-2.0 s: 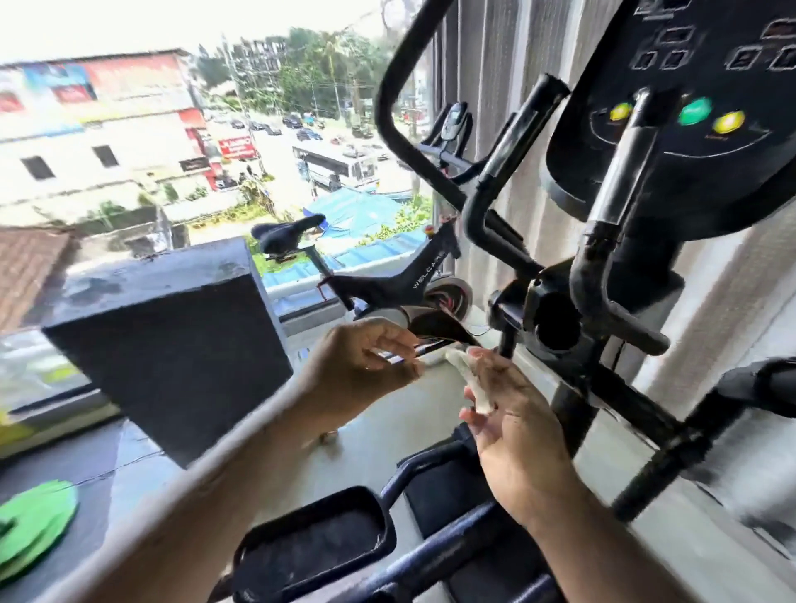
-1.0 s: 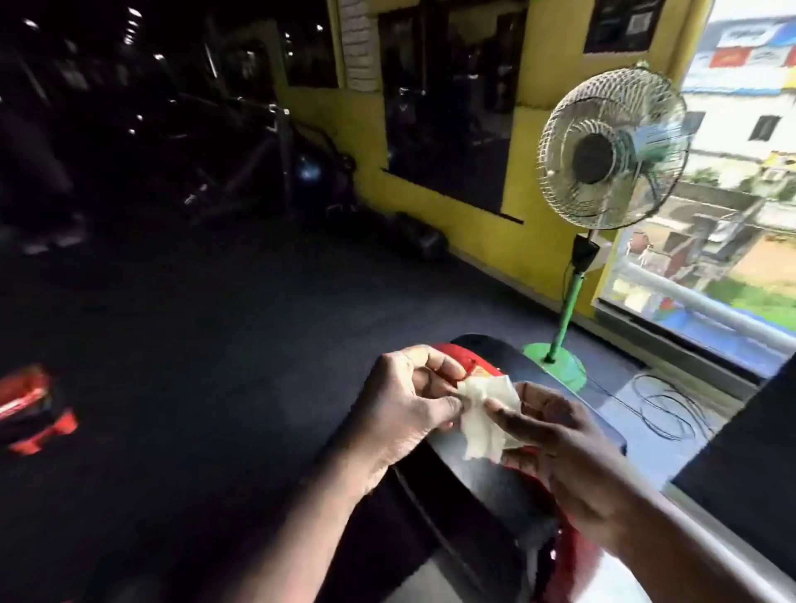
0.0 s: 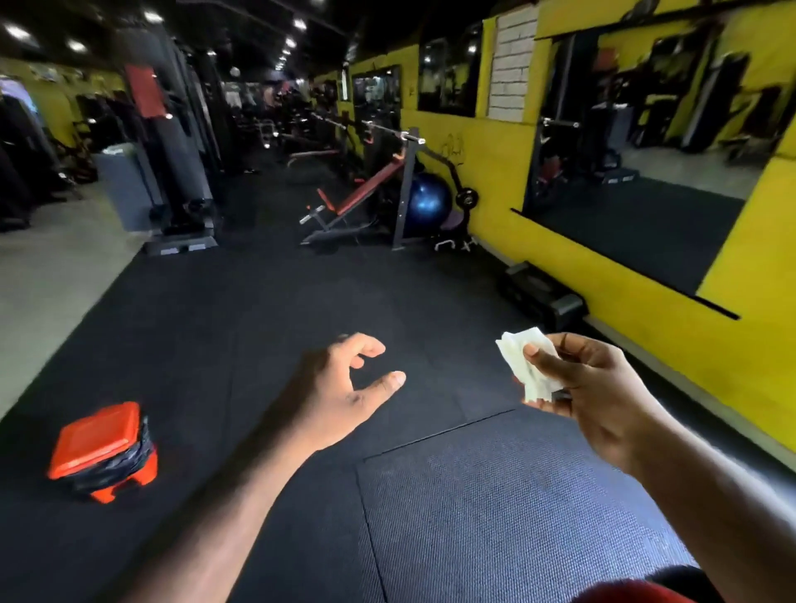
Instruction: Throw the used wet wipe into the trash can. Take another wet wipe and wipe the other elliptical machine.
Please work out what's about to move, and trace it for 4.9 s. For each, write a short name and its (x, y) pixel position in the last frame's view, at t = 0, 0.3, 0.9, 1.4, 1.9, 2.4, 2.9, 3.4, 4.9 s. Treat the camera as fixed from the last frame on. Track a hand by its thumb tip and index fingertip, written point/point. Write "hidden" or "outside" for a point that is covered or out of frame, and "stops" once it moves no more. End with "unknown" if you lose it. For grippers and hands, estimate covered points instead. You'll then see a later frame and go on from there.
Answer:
white wet wipe: (529, 362) (669, 326) outside outside hidden hidden hidden hidden hidden
left hand: (408, 367)/(392, 347) (549, 292)/(540, 282) outside outside unknown
right hand: (534, 348)/(526, 345) (663, 330)/(663, 322) outside outside unknown

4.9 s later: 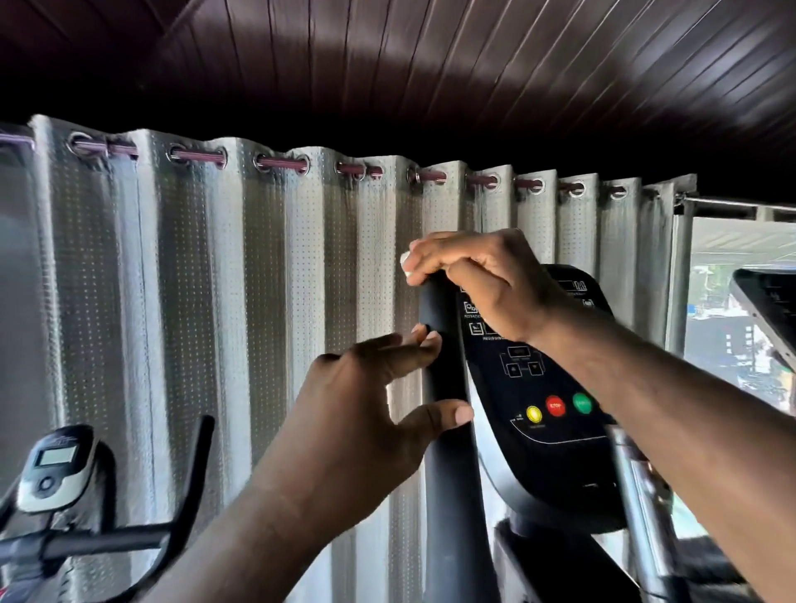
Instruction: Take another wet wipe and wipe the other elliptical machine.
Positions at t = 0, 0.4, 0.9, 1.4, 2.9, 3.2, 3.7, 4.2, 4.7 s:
white wet wipe: (408, 261) (415, 274) (464, 280) (428, 270) (414, 448) (423, 487) (471, 565) (437, 469) (430, 593)
left hand: (474, 414)/(448, 327) (471, 414)/(443, 332) (474, 432)/(448, 337) (470, 425)/(441, 345) outside outside (443, 583)/(441, 566) outside/(404, 600) outside
right hand: (453, 260)/(420, 280) (424, 247)/(418, 258) (452, 291)/(449, 271) (469, 308)/(435, 288) (479, 479)/(423, 501) (485, 545)/(424, 566) outside (459, 459)/(422, 448) (491, 582)/(437, 547)

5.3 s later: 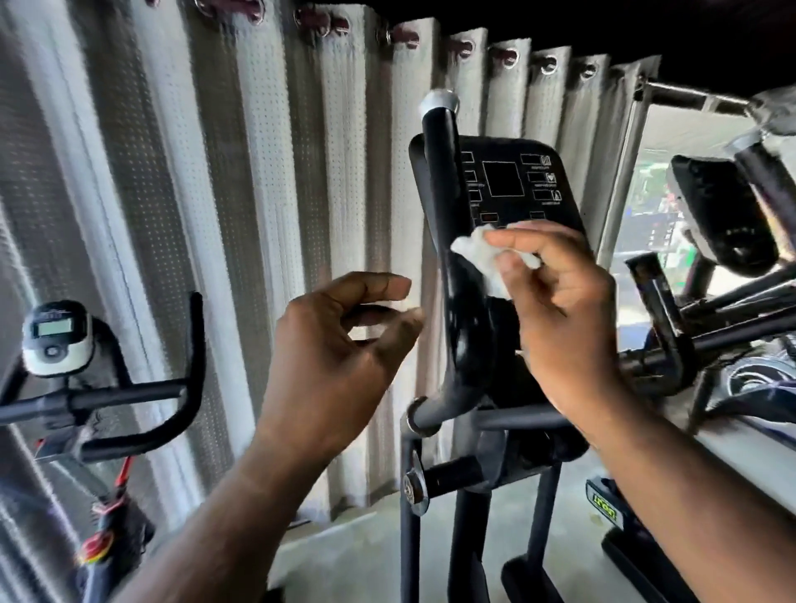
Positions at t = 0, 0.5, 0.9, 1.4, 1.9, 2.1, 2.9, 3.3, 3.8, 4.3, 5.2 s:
white wet wipe: (488, 257) (481, 234) (485, 190) (460, 152) (465, 206) (480, 264) (463, 317) (426, 311) (405, 387) (395, 403) (406, 403)
left hand: (424, 314)/(413, 289) (483, 271)/(477, 223) (483, 240)/(483, 177) (459, 244)/(475, 182) (463, 246)/(473, 183) (462, 242)/(464, 181) (394, 369)/(403, 345) (384, 436)/(396, 411) (384, 458)/(377, 411) (396, 477)/(376, 423) (389, 485)/(380, 427)
right hand: (502, 268)/(484, 256) (479, 248)/(487, 228) (483, 182)/(489, 192) (452, 165)/(451, 153) (450, 218)/(460, 207) (461, 274)/(491, 265) (487, 343)/(461, 318) (472, 336)/(448, 334) (448, 440)/(444, 449) (408, 433)/(416, 434) (410, 440)/(419, 441)

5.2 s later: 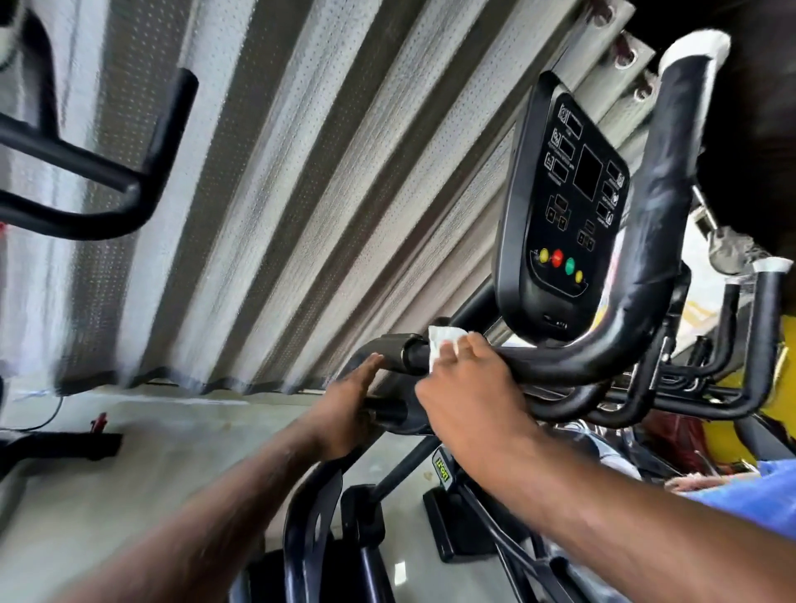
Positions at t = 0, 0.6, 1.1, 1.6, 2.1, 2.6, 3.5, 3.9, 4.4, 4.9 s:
white wet wipe: (444, 342) (477, 358) (742, 158) (650, 177) (740, 126) (546, 367) (472, 339) (427, 337) (548, 360) (646, 361)
left hand: (364, 406)/(374, 348) (377, 358)/(408, 303) (494, 310)/(551, 267) (538, 252)/(593, 215) (601, 208)/(639, 190) (664, 313)/(663, 268) (655, 325)/(688, 283) (666, 325)/(664, 272) (628, 316)/(638, 281) (594, 277)/(637, 281)
right hand: (437, 381)/(436, 383) (515, 393)/(523, 414) outside/(740, 187) (699, 215)/(641, 192) (768, 163)/(728, 123) (542, 392)/(548, 383) (470, 371)/(467, 346) (429, 373)/(427, 352) (530, 378)/(531, 362) (615, 391)/(624, 366)

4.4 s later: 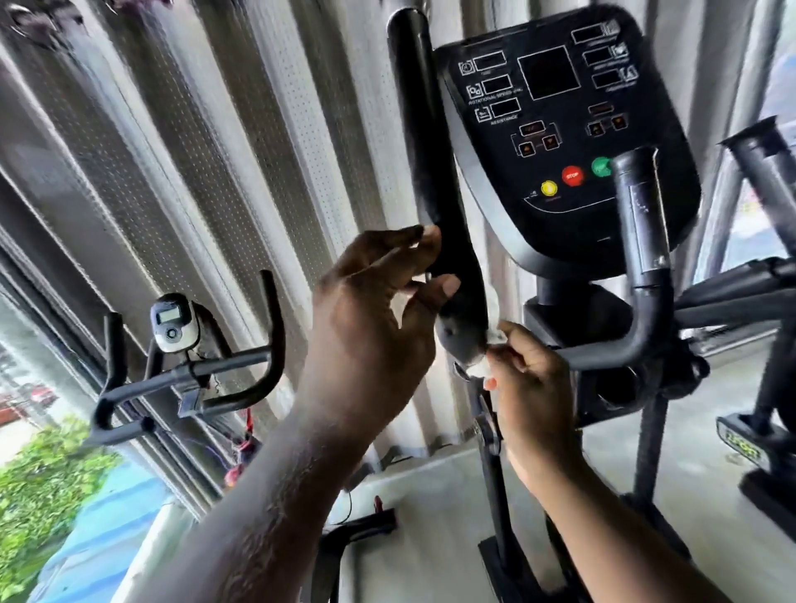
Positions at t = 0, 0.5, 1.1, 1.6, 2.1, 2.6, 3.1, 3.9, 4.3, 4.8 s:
white wet wipe: (490, 328) (512, 294) (495, 318) (471, 315) (462, 324) (463, 330) (502, 269) (412, 133) (388, 42) (436, 147)
left hand: (438, 279)/(433, 243) (405, 264)/(431, 244) (449, 277)/(429, 242) (427, 288)/(422, 250) (433, 288)/(427, 252) (443, 282)/(435, 254) (401, 249)/(395, 235) (433, 244)/(414, 198) (444, 198)/(415, 158) (426, 235)/(431, 254)
right hand: (482, 353)/(469, 341) (502, 339)/(489, 312) (496, 339)/(497, 312) (491, 330)/(478, 324) (491, 333)/(475, 319) (482, 341)/(459, 334) (477, 260)/(452, 248) (451, 152)/(408, 150) (411, 32)/(379, 34) (473, 166)/(437, 160)

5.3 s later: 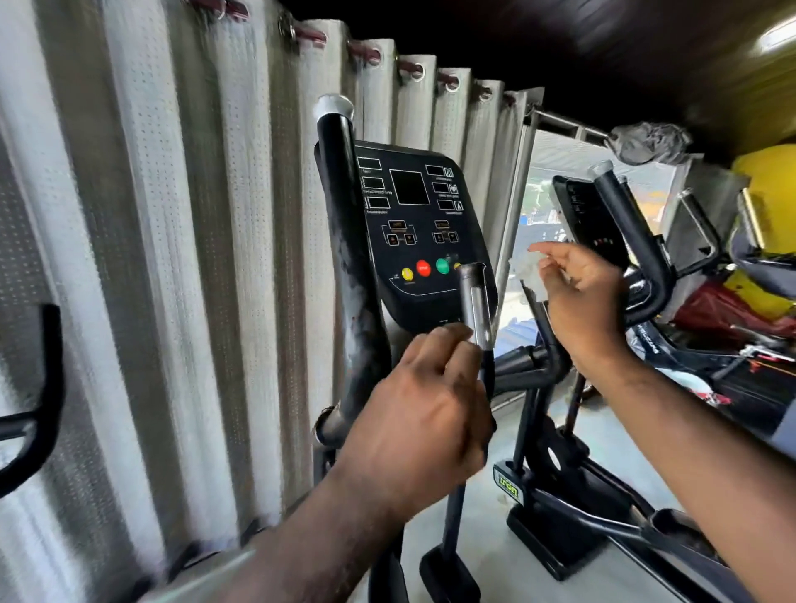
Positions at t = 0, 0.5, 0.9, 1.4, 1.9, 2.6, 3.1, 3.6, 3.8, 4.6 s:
white wet wipe: (529, 270) (463, 263) (475, 262) (472, 258) (466, 282) (463, 326) (470, 323) (488, 328) (492, 350) (473, 314)
left hand: (481, 384)/(476, 363) (491, 325)/(476, 301) (494, 332)/(471, 308) (492, 337)/(468, 314) (497, 365)/(475, 356) (489, 404)/(476, 397) (485, 405)/(470, 394) (480, 357)/(472, 335) (480, 358)/(469, 329) (478, 362)/(482, 337)
right hand: (546, 264)/(533, 250) (469, 257)/(457, 265) (474, 258)/(463, 258) (467, 256)/(459, 257) (482, 302)/(468, 299) (490, 340)/(466, 330) (491, 336)/(474, 315) (489, 348)/(487, 315) (488, 370)/(478, 343) (530, 292)/(457, 307)

